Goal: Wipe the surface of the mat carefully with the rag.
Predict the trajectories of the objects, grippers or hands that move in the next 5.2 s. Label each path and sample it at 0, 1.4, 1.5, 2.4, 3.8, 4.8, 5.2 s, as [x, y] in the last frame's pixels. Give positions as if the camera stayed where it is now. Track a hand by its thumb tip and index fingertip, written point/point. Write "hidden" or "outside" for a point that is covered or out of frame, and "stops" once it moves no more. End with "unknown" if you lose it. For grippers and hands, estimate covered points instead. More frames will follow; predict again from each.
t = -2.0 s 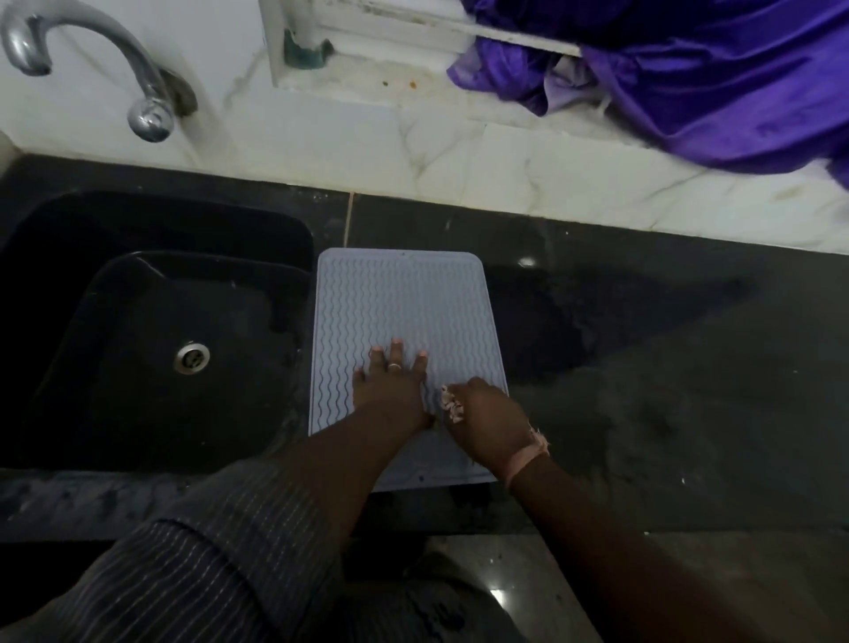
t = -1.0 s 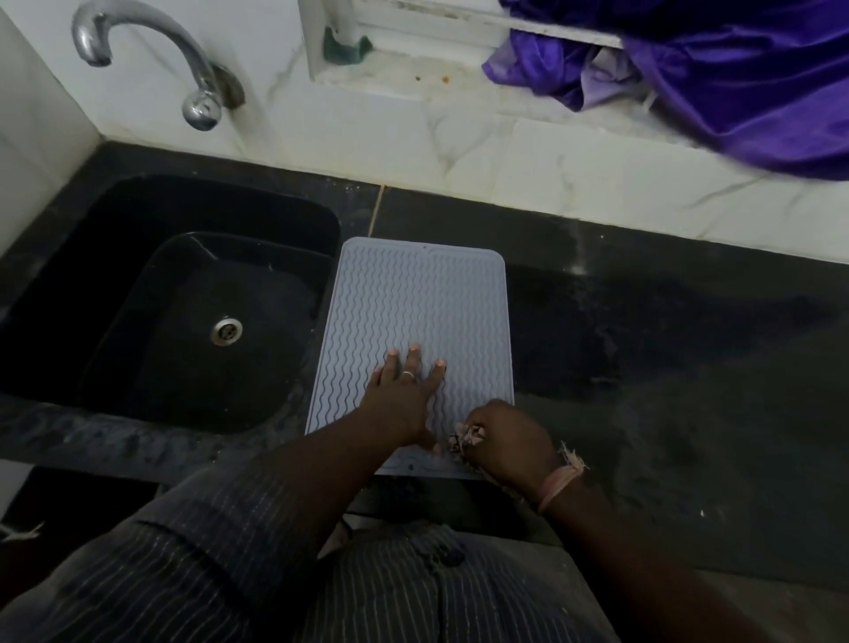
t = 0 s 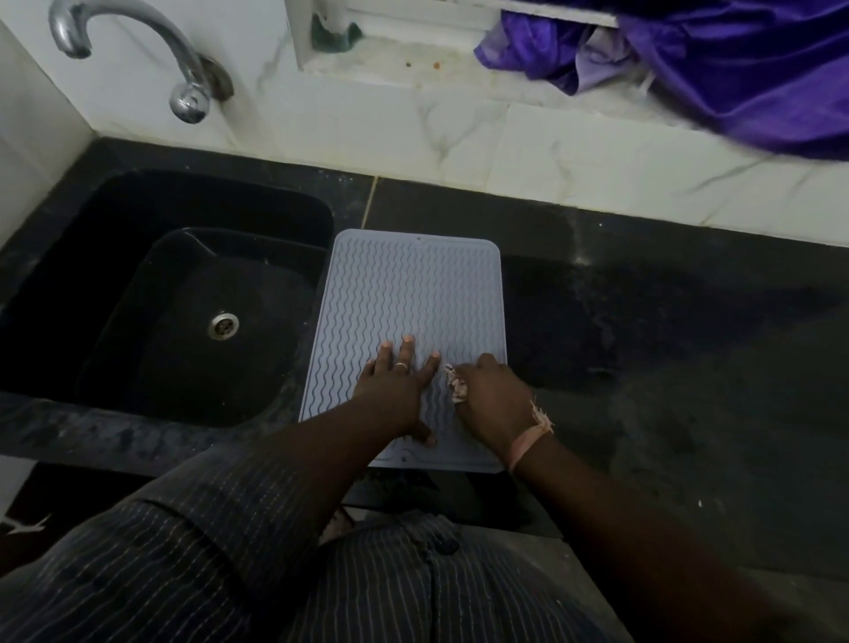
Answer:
pink checkered rag: [456, 384] [455, 416] [457, 419] [458, 356] [455, 337] [451, 282] [471, 274]
left hand: [433, 438]/[435, 346] [432, 418]/[431, 353] [430, 406]/[429, 340] [424, 405]/[431, 304] [433, 378]/[431, 273] stops
right hand: [457, 391]/[460, 382] [454, 414]/[457, 413] [456, 415]/[457, 417] [454, 353]/[459, 359] [449, 333]/[455, 339] [449, 274]/[452, 279] [464, 266]/[467, 287]

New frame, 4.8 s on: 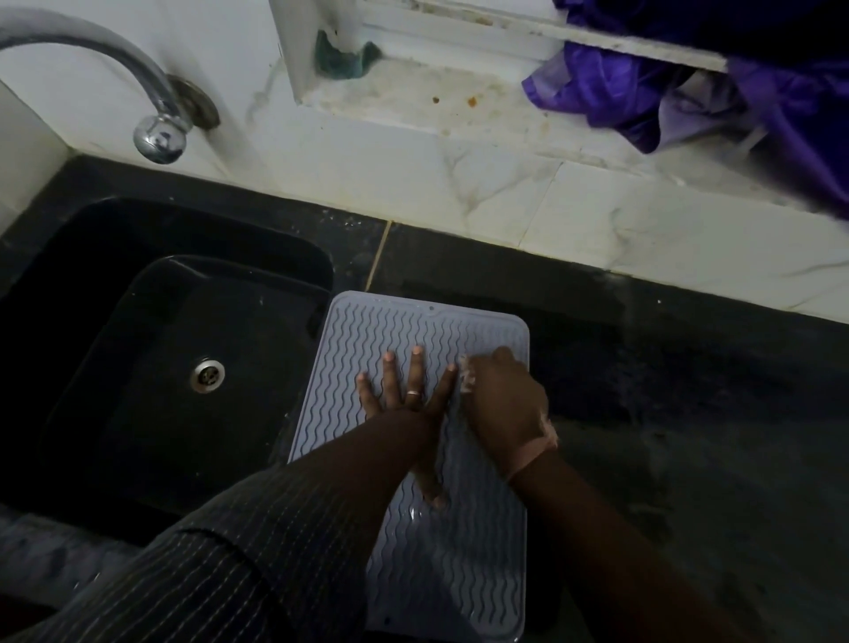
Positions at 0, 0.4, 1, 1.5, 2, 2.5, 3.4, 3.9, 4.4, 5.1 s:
pink checkered rag: [467, 378] [493, 372] [481, 346] [475, 443] [470, 517] [465, 562] [464, 548] [458, 614] [458, 619] [473, 563]
left hand: [435, 507]/[444, 363] [436, 510]/[444, 362] [435, 510]/[444, 362] [436, 509]/[442, 363] [438, 507]/[443, 366] [441, 497]/[439, 392] [461, 515]/[478, 458] stops
right hand: [466, 370]/[468, 371] [485, 363]/[486, 386] [476, 348]/[483, 358] [466, 437]/[473, 463] [464, 515]/[470, 539] [457, 556]/[470, 565] [458, 561]/[459, 543] [450, 621]/[476, 611] [451, 611]/outside [466, 564]/[477, 564]

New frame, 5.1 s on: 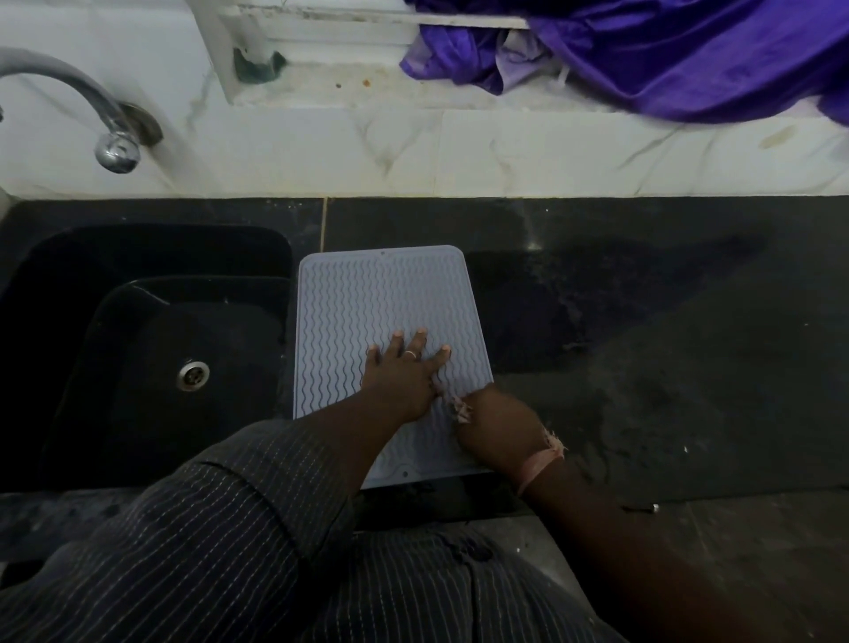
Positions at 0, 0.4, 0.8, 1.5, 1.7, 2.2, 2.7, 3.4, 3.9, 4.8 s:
pink checkered rag: [460, 410] [470, 431] [457, 396] [447, 319] [451, 358] [452, 355] [461, 270] [445, 352] [433, 250] [445, 249]
left hand: [443, 383]/[443, 341] [442, 384]/[443, 340] [446, 389]/[424, 315] [440, 394]/[422, 312] [437, 394]/[422, 310] [436, 392]/[425, 306] [449, 378]/[425, 292] [425, 343]/[417, 267] [423, 343]/[416, 257] [419, 339]/[418, 256]
right hand: [455, 408]/[464, 414] [462, 435]/[482, 442] [459, 398]/[465, 403] [445, 316]/[453, 322] [447, 353]/[452, 356] [450, 357]/[456, 360] [458, 263]/[464, 282] [444, 350]/[446, 344] [433, 245]/[438, 256] [443, 249]/[451, 267]

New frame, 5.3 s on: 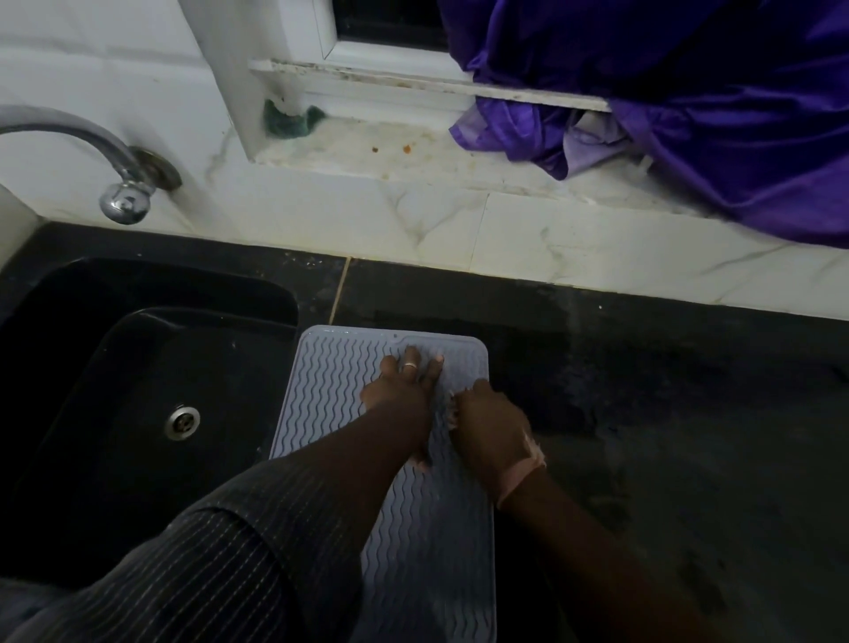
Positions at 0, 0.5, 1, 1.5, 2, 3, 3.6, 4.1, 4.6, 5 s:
pink checkered rag: [452, 411] [458, 482] [453, 488] [460, 509] [450, 578] [482, 549] [442, 480] outside [425, 527] outside
left hand: [423, 457]/[436, 349] [427, 466]/[447, 380] [423, 471]/[448, 407] [439, 474]/[454, 437] [437, 500]/[451, 451] [475, 534]/[474, 505] [417, 547]/[433, 457] [415, 544]/[430, 455] [407, 570]/[403, 477] [406, 570]/[401, 478]
right hand: [449, 410]/[456, 408] [457, 476]/[465, 493] [453, 487]/[460, 485] [458, 510]/[472, 543] [450, 575]/[455, 570] [487, 512]/[492, 511] [448, 492]/[444, 476] outside [434, 534]/[420, 524] outside

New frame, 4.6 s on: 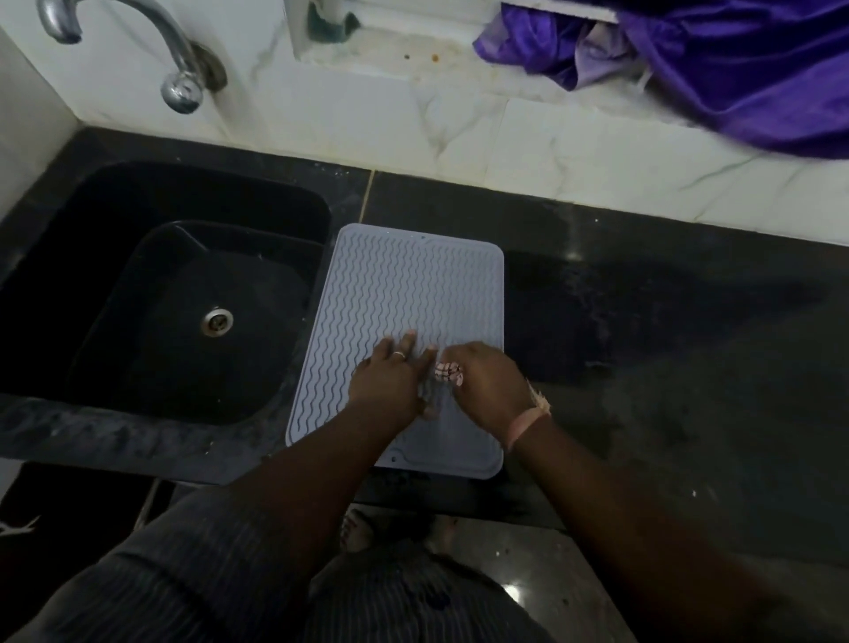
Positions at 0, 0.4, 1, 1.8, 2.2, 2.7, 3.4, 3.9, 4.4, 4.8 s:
pink checkered rag: [450, 374] [455, 471] [486, 398] [501, 383] [489, 382] [488, 279] [501, 250] [502, 278] [502, 341] [502, 413]
left hand: [434, 408]/[429, 339] [433, 409]/[427, 341] [454, 472]/[436, 368] [463, 457]/[439, 366] [470, 450]/[438, 355] [476, 452]/[443, 353] [467, 416]/[447, 332] stops
right hand: [458, 378]/[445, 372] [461, 484]/[439, 467] [487, 407]/[479, 405] [499, 392]/[498, 388] [493, 391]/[488, 388] [494, 289]/[479, 273] [493, 249]/[495, 236] [496, 280]/[495, 260] [498, 343]/[498, 331] [495, 416]/[499, 413]

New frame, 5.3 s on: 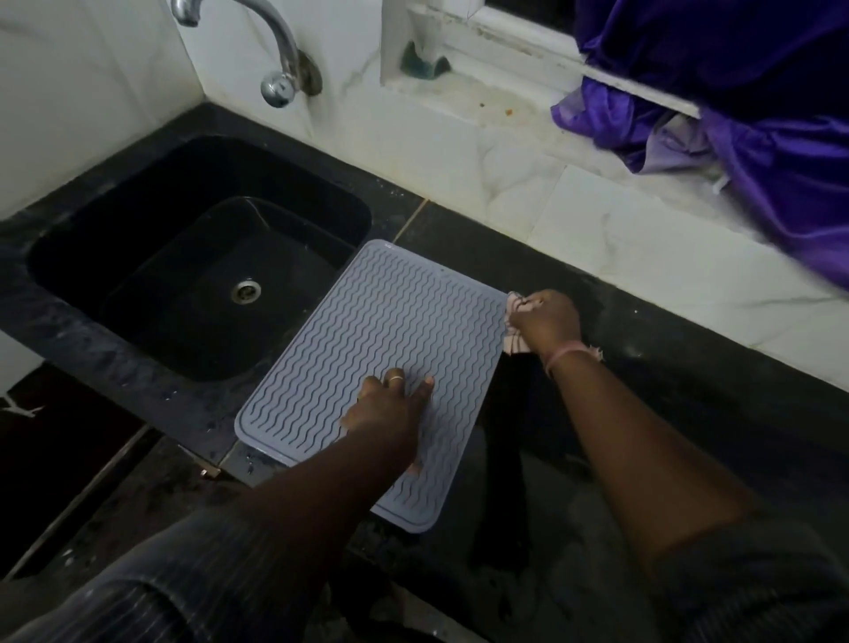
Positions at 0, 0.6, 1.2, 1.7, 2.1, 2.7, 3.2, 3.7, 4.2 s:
pink checkered rag: [519, 321] [501, 337] [420, 482] [430, 483] [333, 464] [403, 525] [398, 531] [259, 430] [334, 502]
left hand: [413, 464]/[424, 370] [413, 464]/[423, 369] [412, 459]/[422, 368] [404, 437]/[411, 376] [291, 440]/[290, 403] [294, 416]/[287, 409] [287, 406]/[281, 414] [232, 433]/[249, 427] [241, 426]/[240, 423]
right hand: [510, 316]/[520, 309] [496, 333]/[503, 330] [434, 480]/[425, 462] [414, 498]/[418, 482] [338, 480]/[325, 465] [408, 535]/[401, 526] [408, 542]/[400, 530] [272, 443]/[263, 434] [339, 502]/[329, 503]

